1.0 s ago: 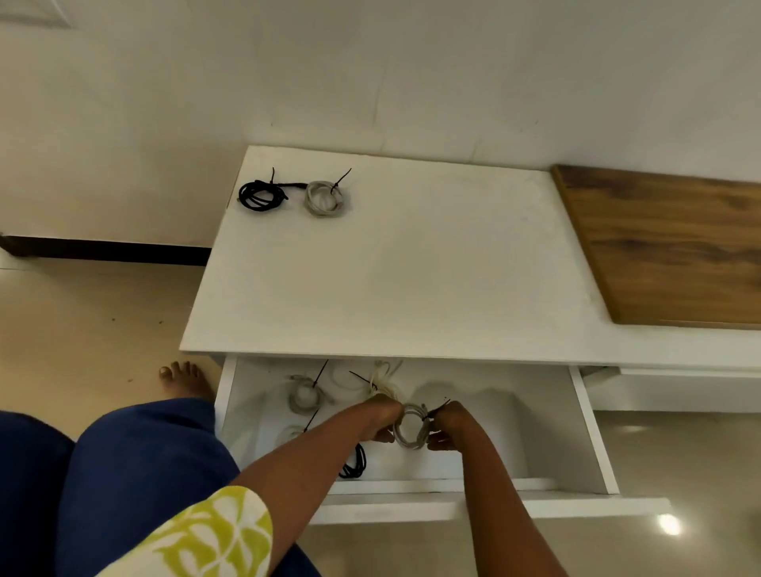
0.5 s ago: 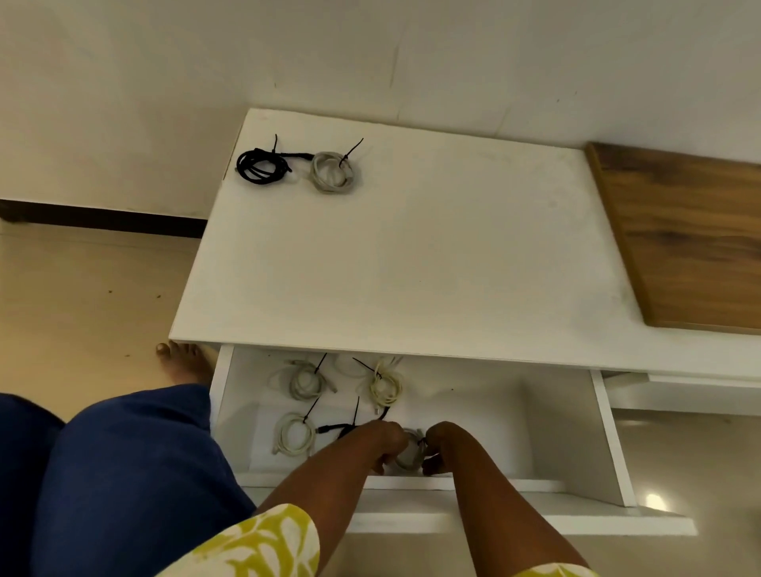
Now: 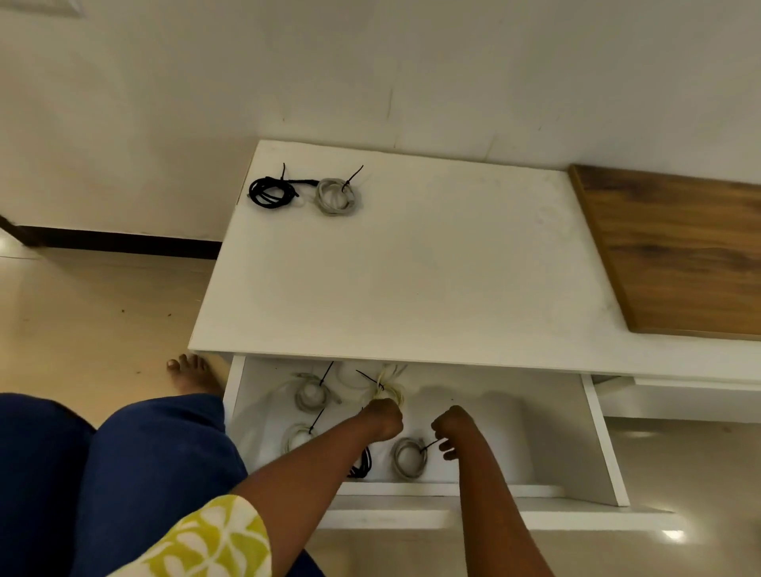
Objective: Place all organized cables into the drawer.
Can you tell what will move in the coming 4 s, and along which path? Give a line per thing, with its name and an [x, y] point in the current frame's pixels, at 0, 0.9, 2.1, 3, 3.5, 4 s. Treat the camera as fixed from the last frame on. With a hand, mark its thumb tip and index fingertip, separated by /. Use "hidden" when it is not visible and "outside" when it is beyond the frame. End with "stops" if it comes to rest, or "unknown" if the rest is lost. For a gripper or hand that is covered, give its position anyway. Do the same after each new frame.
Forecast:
light gray coiled cable: [337, 196] [337, 196] [480, 361] [449, 402] stops
left hand: [396, 418]/[398, 432] [308, 227]/[304, 221] [460, 372]/[452, 353] [434, 414]/[446, 407] [440, 415]/[449, 412] [448, 408]/[445, 410]
right hand: [439, 426]/[435, 432] [355, 223]/[357, 220] [489, 379]/[501, 362] [456, 413]/[463, 398] [455, 406]/[453, 406] [466, 393]/[456, 392]

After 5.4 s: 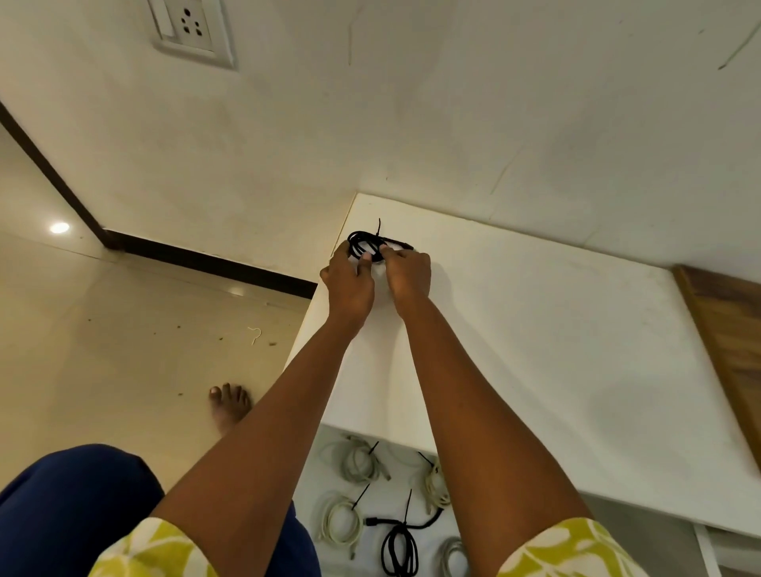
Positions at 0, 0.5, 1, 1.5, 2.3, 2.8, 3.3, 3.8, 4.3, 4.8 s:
black coiled cable: [367, 246] [491, 322] [633, 558] [583, 564] outside outside outside hidden hidden hidden
white drawer: [476, 529] [476, 529] [476, 529] [476, 529] [476, 529] [499, 576] outside [507, 546] [482, 514] [485, 503]
left hand: [364, 253]/[351, 241] [473, 322]/[460, 315] [599, 557]/[580, 527] [554, 559]/[564, 560] [528, 555]/[533, 563] outside outside [487, 553]/[535, 506] [484, 472]/[496, 444] [472, 486]/[486, 469]
right hand: [386, 245]/[385, 256] [517, 323]/[506, 329] [643, 566]/[638, 555] [585, 567]/[581, 566] [572, 557]/[569, 538] outside outside outside/[548, 527] [502, 486]/[516, 440] [497, 494]/[512, 466]

